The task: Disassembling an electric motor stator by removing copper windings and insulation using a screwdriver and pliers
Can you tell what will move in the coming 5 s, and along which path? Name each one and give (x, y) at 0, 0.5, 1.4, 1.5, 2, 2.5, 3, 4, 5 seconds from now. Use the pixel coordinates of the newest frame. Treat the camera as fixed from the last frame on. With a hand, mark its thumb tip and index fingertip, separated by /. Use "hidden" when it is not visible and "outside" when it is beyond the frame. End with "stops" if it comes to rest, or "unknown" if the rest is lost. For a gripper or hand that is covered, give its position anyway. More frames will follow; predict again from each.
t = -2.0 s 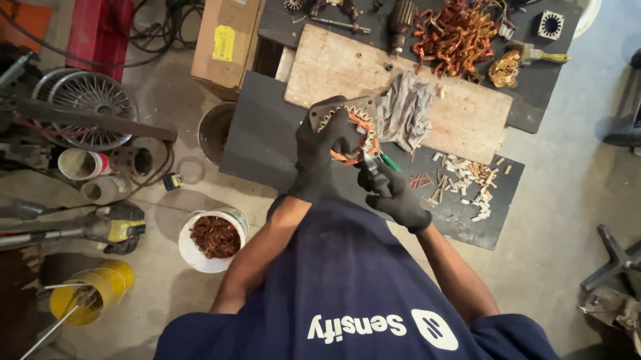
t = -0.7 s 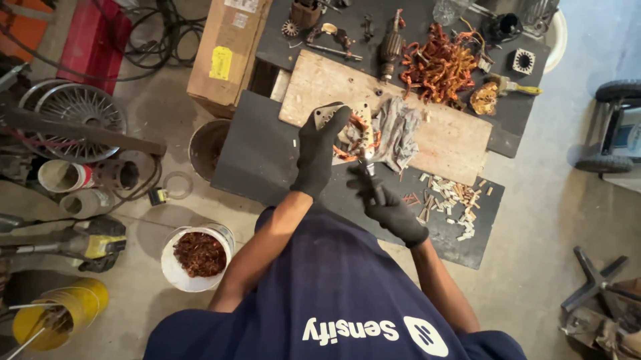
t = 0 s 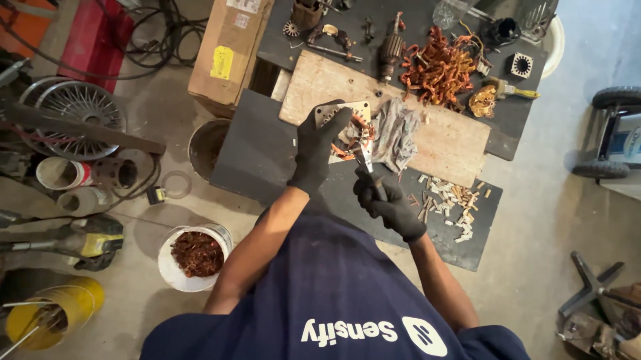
motor stator with copper windings: (346, 130) (343, 132) (354, 117) (354, 118) (351, 125) (343, 125) (342, 134) (316, 153) (324, 163)
dark-handled pliers: (370, 173) (364, 175) (368, 167) (370, 168) (372, 174) (369, 167) (367, 181) (412, 150) (385, 191)
left hand: (349, 105)/(342, 101) (341, 107)/(334, 105) (352, 95)/(350, 92) (351, 95)/(352, 95) (341, 101)/(343, 103) (350, 105)/(332, 97) (344, 118)/(340, 114) (317, 132)/(316, 134) (310, 137)/(315, 140)
right hand: (363, 207)/(361, 197) (352, 194)/(349, 187) (357, 191)/(352, 183) (362, 195)/(357, 185) (366, 203)/(359, 191) (374, 187)/(366, 166) (361, 202)/(355, 192) (403, 169)/(398, 154) (384, 210)/(376, 188)

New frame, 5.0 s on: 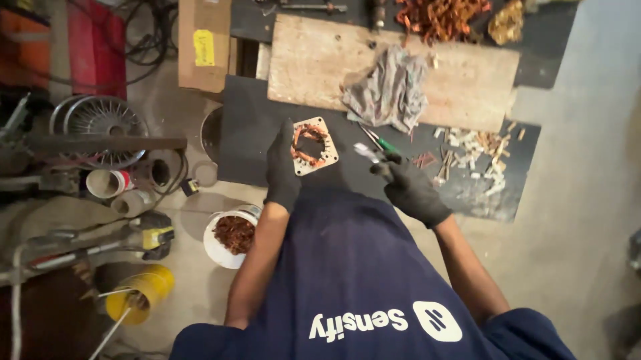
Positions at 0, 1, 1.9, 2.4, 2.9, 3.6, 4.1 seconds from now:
motor stator with copper windings: (312, 146) (307, 154) (329, 150) (327, 156) (333, 157) (328, 150) (325, 149)
dark-handled pliers: (384, 165) (349, 184) (359, 184) (366, 179) (365, 182) (357, 173) (357, 171)
left hand: (289, 122)/(300, 122) (302, 135)/(303, 143) (329, 173)/(327, 144) (337, 168)/(329, 151) (337, 164)/(331, 140) (333, 158)/(334, 147) (325, 150)/(319, 136)
right hand: (385, 185)/(373, 163) (359, 202)/(349, 191) (363, 200)/(359, 181) (364, 199)/(359, 179) (364, 197)/(363, 187) (357, 188)/(357, 178) (350, 179)/(360, 176)

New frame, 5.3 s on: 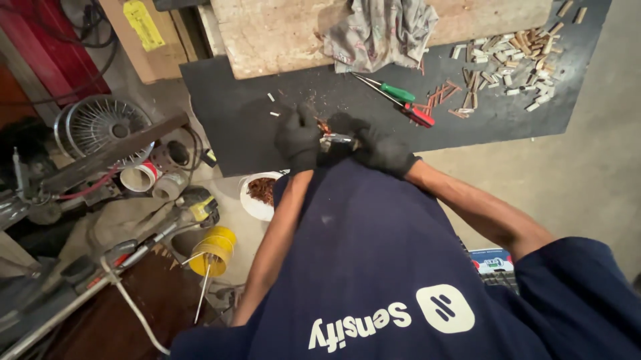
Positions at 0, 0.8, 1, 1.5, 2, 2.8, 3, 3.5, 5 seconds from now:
motor stator with copper windings: (319, 134) (318, 128) (318, 127) (319, 136) (318, 137) (314, 140) (314, 146) (306, 151) (300, 216)
dark-handled pliers: (356, 144) (355, 137) (353, 132) (357, 140) (357, 144) (390, 120) (378, 125) (379, 163) (368, 205)
left hand: (300, 105)/(303, 122) (295, 97)/(297, 111) (296, 96)/(304, 116) (292, 106)/(304, 120) (291, 114)/(302, 126) (288, 127)/(278, 130) (300, 126)/(288, 128) (297, 147)/(305, 131) (280, 213)/(270, 183)
right hand: (349, 155)/(352, 134) (351, 143)/(366, 127) (332, 125)/(348, 113) (349, 150)/(342, 130) (354, 157)/(353, 138) (384, 140)/(386, 130) (364, 145)/(375, 120) (386, 197)/(372, 175) (393, 213)/(376, 202)

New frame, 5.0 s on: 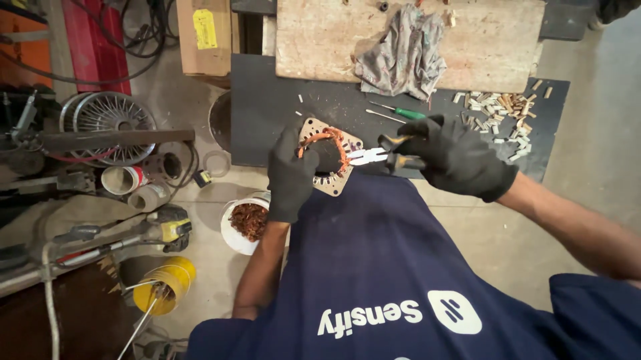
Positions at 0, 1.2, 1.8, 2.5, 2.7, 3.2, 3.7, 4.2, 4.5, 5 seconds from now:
motor stator with copper windings: (327, 156) (313, 131) (309, 138) (308, 119) (317, 115) (306, 125) (317, 152) (313, 132) (319, 112) (317, 136)
dark-handled pliers: (393, 154) (389, 185) (386, 199) (365, 173) (368, 157) (379, 156) (402, 170) (383, 167) (370, 143) (393, 163)
left hand: (311, 147)/(310, 116) (310, 127)/(300, 89) (292, 142)/(302, 91) (253, 109)/(268, 95) (261, 100)/(277, 94) (268, 97)/(282, 93) (273, 108)/(286, 103) (255, 128)/(268, 121) (245, 124)/(258, 116) (248, 125)/(262, 115)
right hand: (415, 164)/(401, 151) (422, 242)/(380, 197) (437, 210)/(391, 206) (354, 206)/(347, 187) (354, 199)/(354, 186) (380, 191)/(370, 164) (404, 187)/(395, 164) (369, 209)/(367, 194) (348, 187)/(356, 166) (408, 198)/(386, 179)

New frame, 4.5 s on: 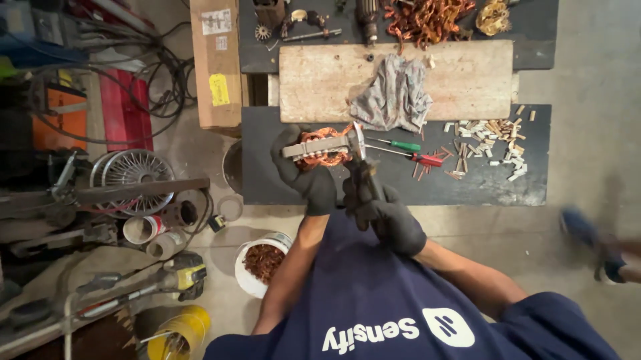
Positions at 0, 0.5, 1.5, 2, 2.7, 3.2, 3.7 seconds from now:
motor stator with copper windings: (319, 148) (320, 169) (297, 156) (301, 159) (324, 142) (324, 147) (324, 130)
dark-handled pliers: (364, 170) (385, 185) (368, 178) (375, 180) (368, 165) (379, 169) (372, 149)
left hand: (255, 163)/(266, 156) (257, 164)/(269, 155) (295, 145)/(310, 135) (297, 143)/(314, 133) (261, 169)/(276, 154) (293, 133)/(311, 116) (281, 134)/(298, 115)
right hand: (348, 210)/(353, 191) (402, 216)/(380, 200) (354, 209)/(346, 167) (383, 211)/(373, 206) (361, 208)/(358, 194) (395, 205)/(370, 174) (361, 186)/(363, 170)

